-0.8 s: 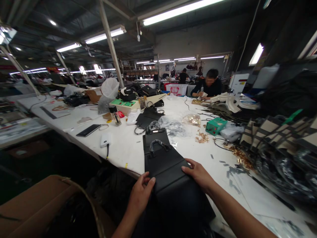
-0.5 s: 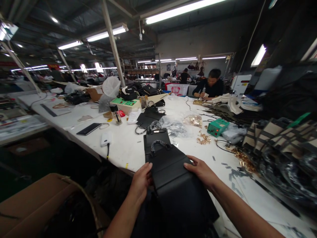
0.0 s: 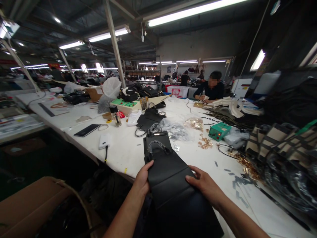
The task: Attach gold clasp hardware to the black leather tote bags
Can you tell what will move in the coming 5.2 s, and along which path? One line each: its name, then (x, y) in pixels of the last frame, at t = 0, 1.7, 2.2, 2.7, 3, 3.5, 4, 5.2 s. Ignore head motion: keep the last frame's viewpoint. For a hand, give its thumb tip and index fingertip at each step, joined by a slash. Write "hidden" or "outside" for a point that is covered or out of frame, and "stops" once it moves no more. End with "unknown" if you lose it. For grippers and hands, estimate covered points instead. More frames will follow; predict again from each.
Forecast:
black leather tote bag: (174, 190) (180, 199) (221, 228) outside (237, 202) (225, 176) (221, 170) (238, 179)
small gold clasp: hidden hidden hidden hidden hidden hidden (211, 145) (203, 167)
left hand: (156, 161)/(160, 162) (154, 158)/(161, 153) unknown
right hand: (188, 176)/(183, 166) (196, 177)/(193, 162) unknown

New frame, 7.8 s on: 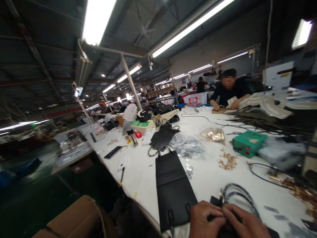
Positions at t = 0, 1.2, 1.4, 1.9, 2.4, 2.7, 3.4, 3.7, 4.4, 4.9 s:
black leather tote bag: (233, 230) outside outside outside outside outside outside outside outside outside
small gold clasp: (223, 212) outside outside outside (252, 236) outside outside stops
left hand: (222, 218)/(223, 215) (225, 215)/(221, 206) (225, 216)/(222, 212) (234, 235)/(236, 234) (224, 227)/(235, 229) (224, 228)/(234, 229) (227, 229)/(236, 232) (229, 230)/(237, 231) (231, 233)/(238, 233) (232, 234)/(239, 232)

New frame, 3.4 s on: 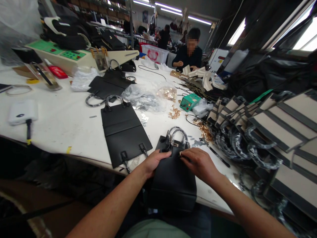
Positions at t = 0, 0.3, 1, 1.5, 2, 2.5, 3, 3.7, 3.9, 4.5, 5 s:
right hand: (184, 159)/(179, 156) (183, 158)/(179, 156) (181, 159)/(179, 160) (182, 159)/(180, 160) (182, 160)/(179, 160) (181, 161)/(180, 161) (180, 160)/(179, 159) (180, 160)/(180, 162) stops

